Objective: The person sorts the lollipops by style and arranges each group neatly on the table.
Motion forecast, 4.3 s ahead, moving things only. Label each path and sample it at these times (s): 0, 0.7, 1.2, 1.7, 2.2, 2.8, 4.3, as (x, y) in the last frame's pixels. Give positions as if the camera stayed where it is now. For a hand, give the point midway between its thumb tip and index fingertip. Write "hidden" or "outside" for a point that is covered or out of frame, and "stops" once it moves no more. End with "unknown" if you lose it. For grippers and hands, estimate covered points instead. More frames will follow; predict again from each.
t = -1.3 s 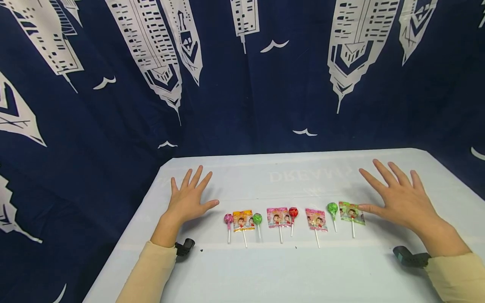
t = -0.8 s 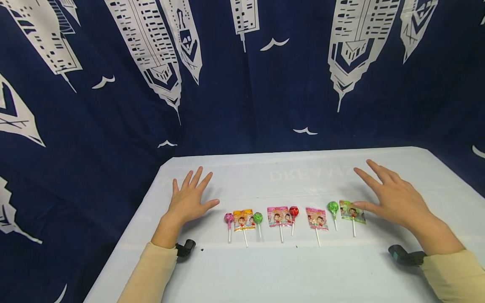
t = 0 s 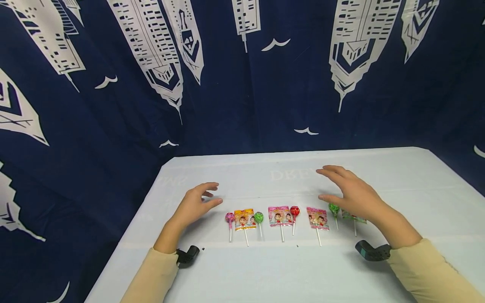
pink round lollipop: (230, 221) (230, 221) (230, 221) (230, 220) (230, 219) (230, 217) (233, 183)
left hand: (226, 192) (234, 206) (236, 213) (236, 215) (236, 217) (234, 214) (238, 180)
right hand: (324, 185) (280, 199) (266, 210) (263, 216) stops

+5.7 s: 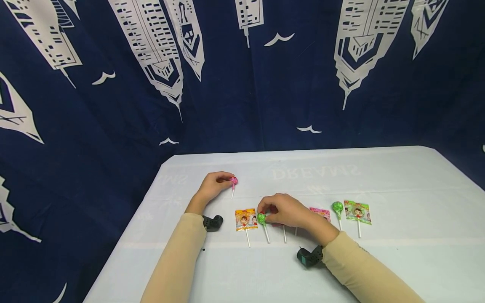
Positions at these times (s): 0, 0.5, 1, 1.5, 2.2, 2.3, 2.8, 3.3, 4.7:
green round lollipop: (262, 221) (262, 203) (257, 184) (253, 182) (247, 183) (246, 182) stops
right hand: (268, 217) (267, 200) (263, 182) (259, 179) (253, 180) (253, 180) (249, 179) (248, 179) (268, 176)

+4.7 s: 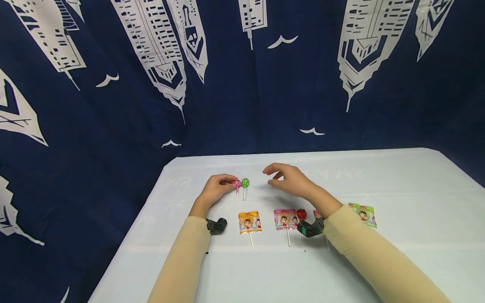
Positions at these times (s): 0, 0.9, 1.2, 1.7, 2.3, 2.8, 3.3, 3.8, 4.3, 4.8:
right hand: (272, 178) (304, 196) (307, 204) (306, 212) stops

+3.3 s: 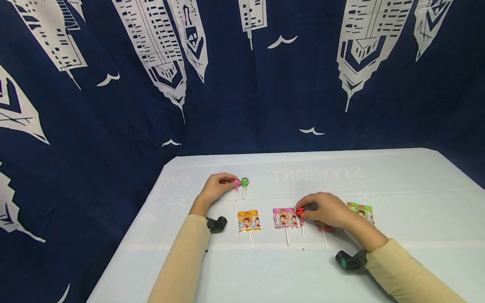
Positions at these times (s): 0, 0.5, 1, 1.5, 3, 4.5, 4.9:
red round lollipop: (300, 214) (300, 214) (299, 213) (300, 211) (263, 181) (252, 183) (252, 183)
right hand: (303, 213) (303, 213) (303, 212) (304, 210) (268, 179) (257, 181) (257, 181)

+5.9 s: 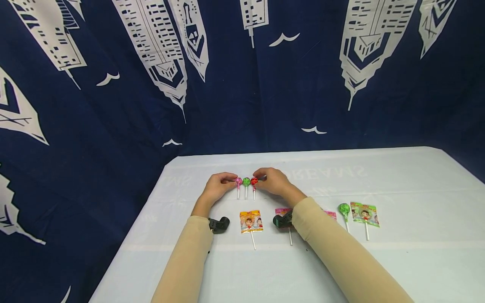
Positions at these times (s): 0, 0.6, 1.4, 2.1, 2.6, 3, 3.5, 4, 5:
green round lollipop: (344, 211) (344, 211) (344, 211) (344, 211) (344, 211) (344, 211) (344, 211) (343, 210) (331, 197)
right hand: (260, 181) (263, 177) (291, 180) (337, 195) (344, 204) (346, 207) (346, 208) (345, 208) (334, 194)

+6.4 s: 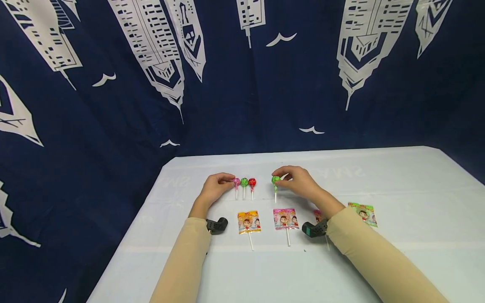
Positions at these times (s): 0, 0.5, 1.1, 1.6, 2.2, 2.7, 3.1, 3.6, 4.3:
green round lollipop: (276, 183) (264, 184) stops
left hand: (240, 180) (240, 180) (240, 181) (240, 181) (240, 180) (238, 180) (235, 179) (235, 189) (250, 217)
right hand: (279, 180) (267, 180) (264, 181) (263, 181) (265, 179) (270, 178) (278, 185) (290, 200) (292, 215)

